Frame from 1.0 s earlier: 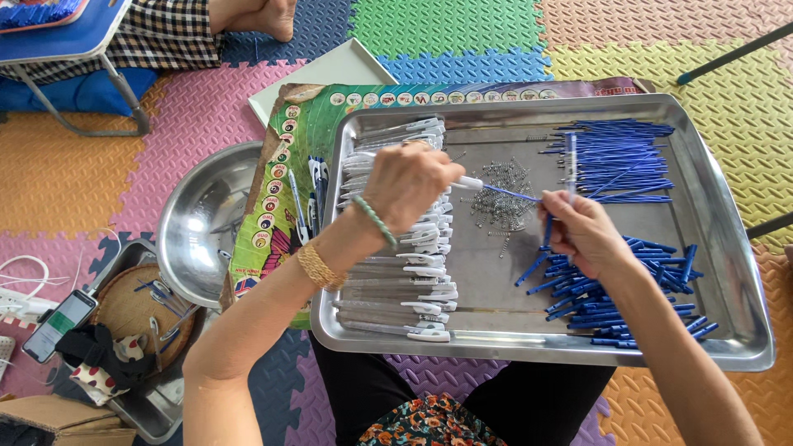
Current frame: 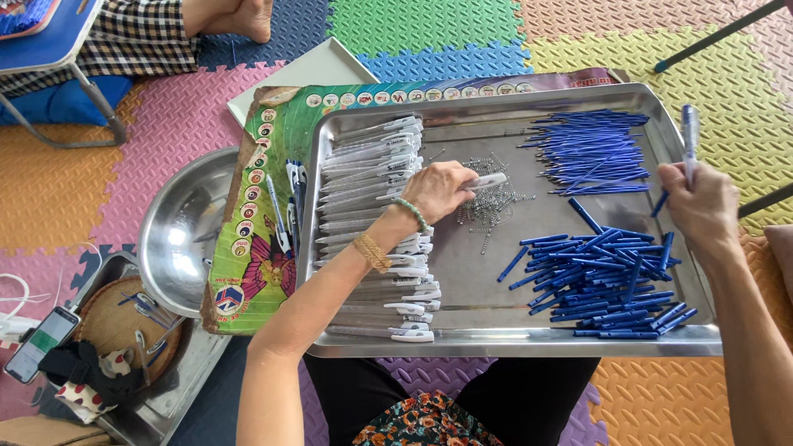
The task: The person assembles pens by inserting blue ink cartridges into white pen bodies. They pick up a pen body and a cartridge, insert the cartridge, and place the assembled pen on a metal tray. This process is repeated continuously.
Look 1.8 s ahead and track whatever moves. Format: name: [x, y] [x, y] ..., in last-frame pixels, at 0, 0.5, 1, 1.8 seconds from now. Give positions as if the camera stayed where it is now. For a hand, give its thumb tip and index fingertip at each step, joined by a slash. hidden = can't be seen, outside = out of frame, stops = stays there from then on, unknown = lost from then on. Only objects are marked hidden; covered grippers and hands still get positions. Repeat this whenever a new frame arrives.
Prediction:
white pen body: [481, 182] [384, 159] hidden hidden
clear pen with blue insert: [689, 146] [615, 216] [538, 227] [537, 239]
left hand: [474, 197]/[475, 184] [381, 178]/[388, 153] [380, 156]/[388, 140] [396, 158]/[393, 136]
right hand: [665, 167]/[663, 183] [609, 239]/[615, 227] [535, 242]/[532, 239] [525, 252]/[519, 251]

